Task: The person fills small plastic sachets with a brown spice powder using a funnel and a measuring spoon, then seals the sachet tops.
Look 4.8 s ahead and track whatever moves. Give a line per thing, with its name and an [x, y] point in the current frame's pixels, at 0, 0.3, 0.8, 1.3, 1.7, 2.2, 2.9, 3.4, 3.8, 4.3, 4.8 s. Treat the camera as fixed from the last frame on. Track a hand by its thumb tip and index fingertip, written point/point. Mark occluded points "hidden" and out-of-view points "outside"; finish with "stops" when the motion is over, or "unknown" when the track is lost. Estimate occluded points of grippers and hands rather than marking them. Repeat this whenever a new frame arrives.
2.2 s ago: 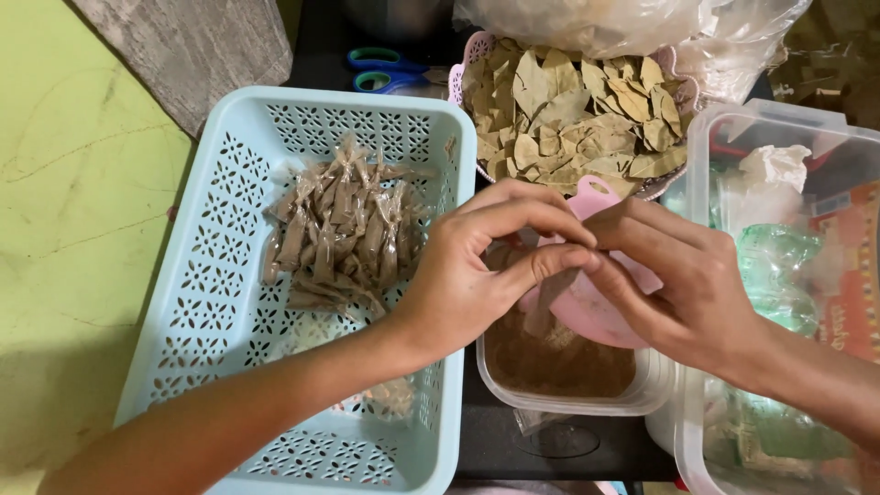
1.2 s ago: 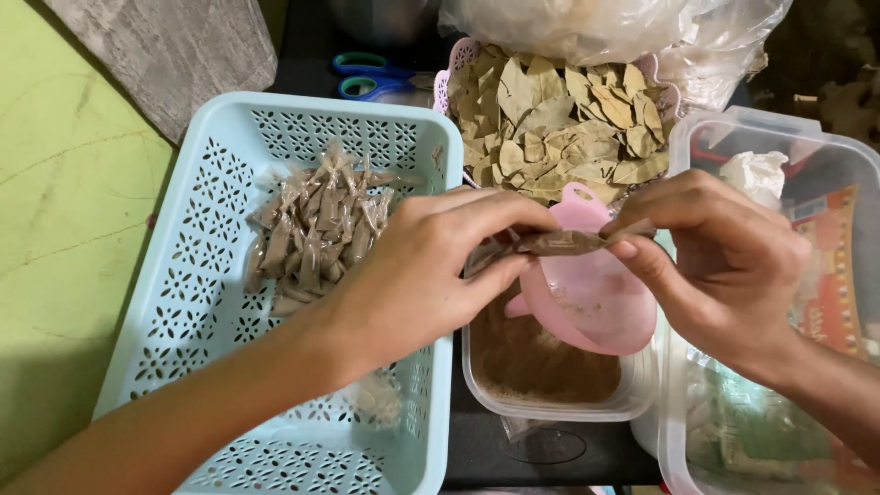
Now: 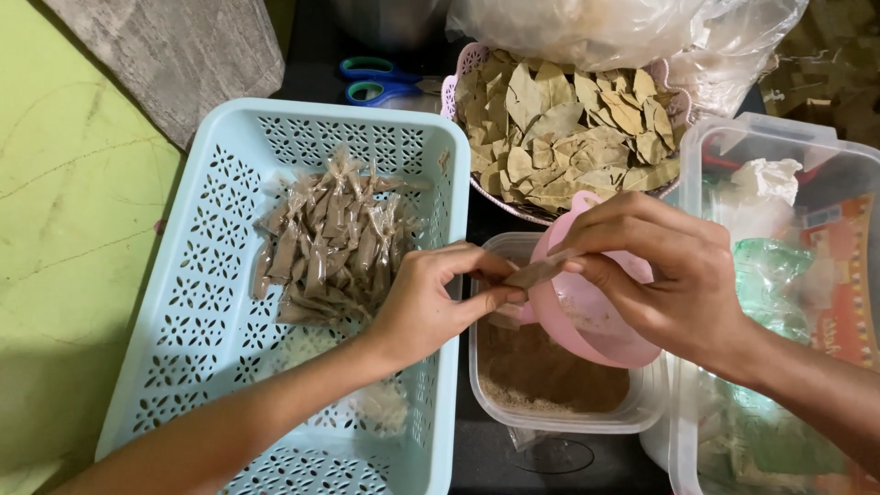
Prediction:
small sachet of brown powder: [536, 272] [543, 267] [537, 266] [516, 279] [533, 287] [517, 272] [519, 276] [526, 278] [525, 278] [516, 273] [501, 254]
left hand: [518, 302]/[521, 276] [519, 302]/[516, 280] [514, 294]/[511, 282] [535, 323]/[533, 266] [520, 307]/[517, 286] [527, 308]/[522, 245] [529, 299]/[532, 264] [528, 314]/[528, 265] [525, 320]/[518, 264] [531, 306]/[537, 246] [508, 278]/[485, 270]
right hand: [569, 254]/[564, 248] [577, 246]/[577, 231] [583, 247]/[585, 235] [558, 266]/[541, 258] [570, 255]/[554, 251] [572, 252]/[561, 250] [564, 262]/[564, 248] [569, 267]/[563, 256] [570, 270]/[568, 255] [561, 271]/[555, 255] [574, 252]/[557, 224]

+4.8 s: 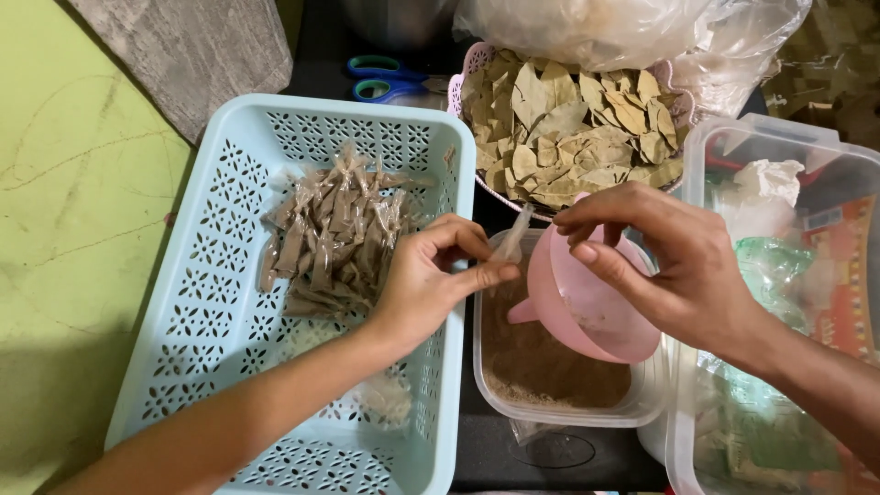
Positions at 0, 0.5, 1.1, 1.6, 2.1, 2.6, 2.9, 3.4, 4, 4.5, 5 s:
small sachet of brown powder: [506, 250] [509, 241] [527, 274] [520, 263] [522, 264] [518, 265] [508, 263] [520, 273] [506, 263] [517, 273] [525, 271]
left hand: [513, 273]/[490, 266] [494, 253]/[508, 235] [538, 300]/[538, 246] [525, 287]/[535, 267] [525, 294]/[537, 276] [526, 287]/[529, 231] [525, 279]/[533, 241] [522, 290]/[526, 278] [526, 282]/[537, 262] [521, 277]/[541, 276] [526, 280]/[518, 287]
right hand: [579, 247]/[563, 220] [567, 253]/[554, 225] [549, 262]/[547, 248] [536, 237]/[536, 222] [539, 220]/[539, 214] [535, 260]/[521, 247] [533, 244]/[528, 248] [537, 253]/[533, 248] [542, 238]/[519, 236] [534, 278]/[531, 246] [560, 250]/[550, 260]

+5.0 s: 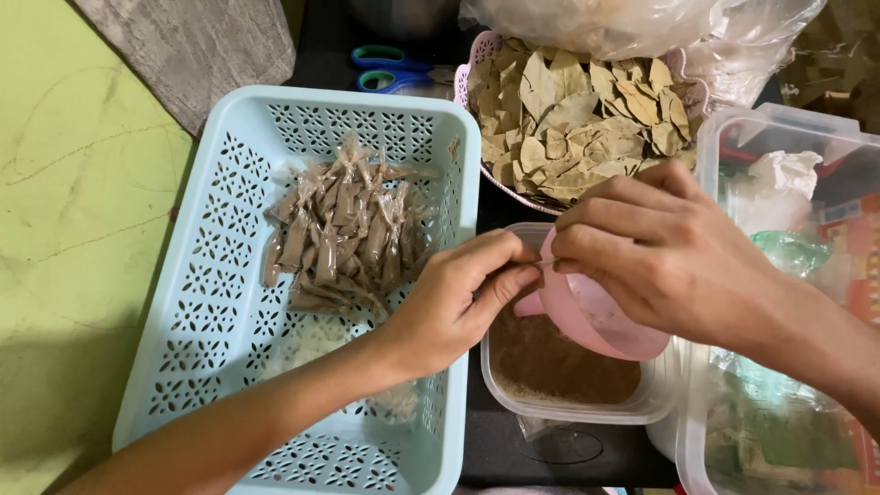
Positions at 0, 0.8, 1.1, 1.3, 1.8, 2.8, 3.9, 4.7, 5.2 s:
small sachet of brown powder: [536, 267] [544, 309] [540, 308] [558, 322] [548, 288] [537, 255] [534, 280] [544, 288] [533, 297]
left hand: [538, 276]/[529, 284] [522, 272]/[535, 253] [516, 268]/[529, 252] [522, 288]/[525, 262] [510, 272]/[509, 250] [528, 258]/[530, 244] [524, 262]/[525, 243] [528, 267]/[534, 255] [537, 287]/[538, 266]
right hand: [572, 246]/[562, 256] [555, 268]/[560, 279] [558, 278]/[559, 276] [583, 334]/[579, 325] [559, 294]/[533, 317] [555, 272]/[561, 247] [549, 257]/[545, 260] [548, 263]/[549, 243] [560, 243]/[537, 225]

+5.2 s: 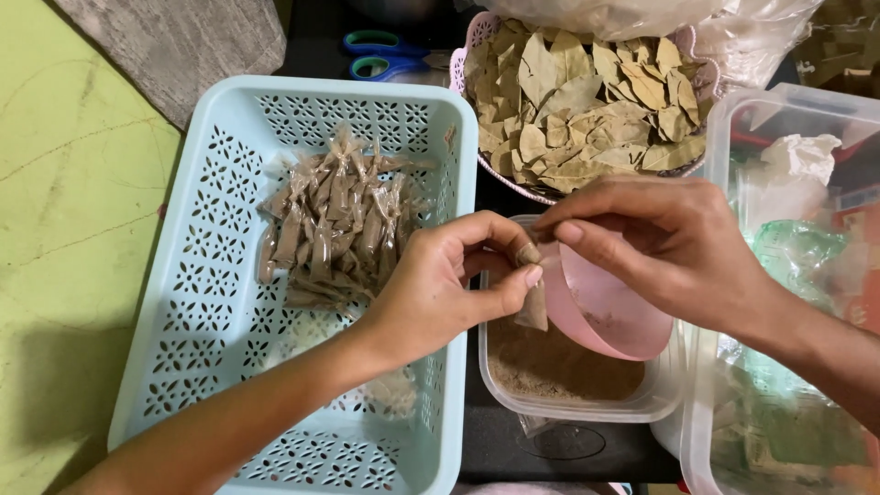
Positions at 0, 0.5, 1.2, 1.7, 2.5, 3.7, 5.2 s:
small sachet of brown powder: [532, 296] [528, 296] [516, 304] [516, 314] [531, 306] [535, 295] [543, 309]
left hand: [536, 285]/[537, 262] [532, 278]/[532, 262] [536, 289]/[530, 273] [538, 295]/[532, 279] [535, 277]/[536, 255] [532, 277]/[533, 264] [536, 289]/[548, 281]
right hand: [561, 238]/[537, 219] [544, 264]/[537, 227] [539, 271]/[536, 249] [544, 280]/[544, 262] [539, 274]/[550, 255] [550, 285]/[540, 263] [565, 271]/[547, 269]

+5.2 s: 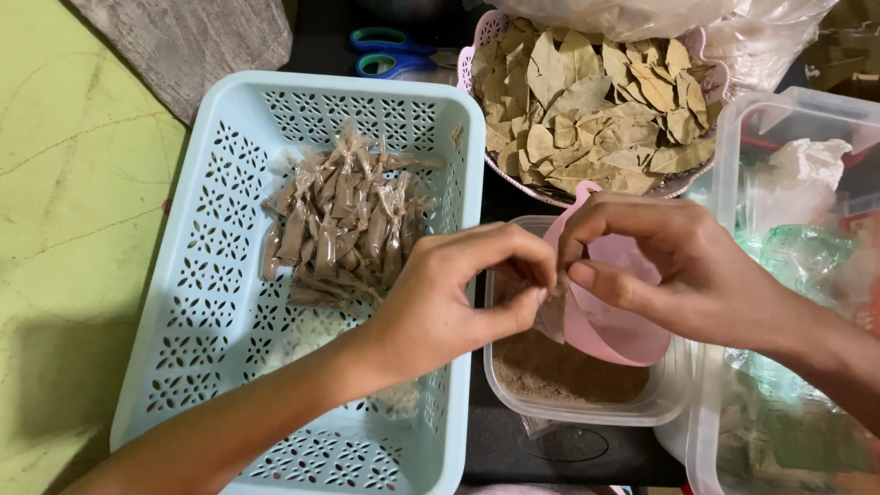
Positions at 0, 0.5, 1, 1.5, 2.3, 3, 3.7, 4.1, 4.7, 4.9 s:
small sachet of brown powder: [551, 311] [534, 292] [535, 288] [547, 277] hidden hidden hidden hidden hidden hidden
left hand: [544, 291]/[557, 283] [537, 291]/[541, 250] [533, 282]/[552, 245] [553, 298]/[559, 311] [309, 227]/[386, 192] [335, 271]/[362, 274] [388, 343]/[395, 350] [393, 353]/[399, 352] [360, 308]/[377, 339] [433, 310]/[418, 318]
right hand: [574, 273]/[555, 271] [570, 257]/[566, 246] [614, 221]/[606, 220] [595, 246]/[601, 246] [562, 282]/[536, 240] [575, 280]/[541, 249] stops

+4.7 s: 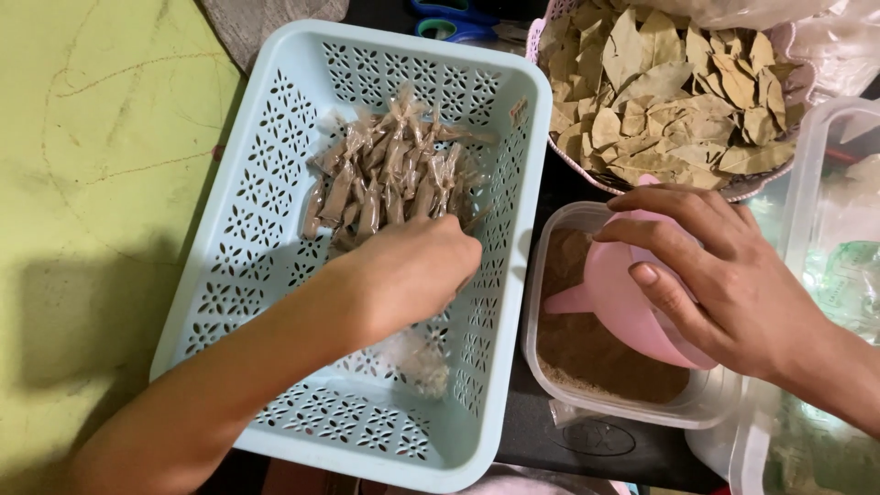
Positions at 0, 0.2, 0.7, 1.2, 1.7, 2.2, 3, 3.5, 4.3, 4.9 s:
pink plastic funnel: [646, 293] [646, 293] [646, 293] [654, 300] [651, 296] [656, 294] [653, 284] [658, 286] [660, 275] [660, 275]
empty clear plastic sachet: hidden hidden [580, 271] [621, 280] [621, 270] [616, 279] [604, 306] [625, 288] [618, 321] [596, 332]
left hand: [406, 273]/[422, 306] [483, 283]/[465, 289] [583, 270]/[584, 274] [621, 298]/[617, 279] [597, 266]/[608, 261] [585, 288]/[598, 274] [571, 293]/[595, 290] [613, 309]/[610, 311] [625, 333]/[592, 346] [604, 317]/[604, 326]
right hand: [643, 268]/[601, 236] [643, 268]/[603, 236] [642, 271]/[602, 236] [636, 295]/[631, 275] [656, 285]/[673, 266] [650, 275]/[643, 266] [631, 299]/[626, 304] [643, 272]/[633, 271] [629, 312]/[650, 327] [626, 300]/[624, 285]

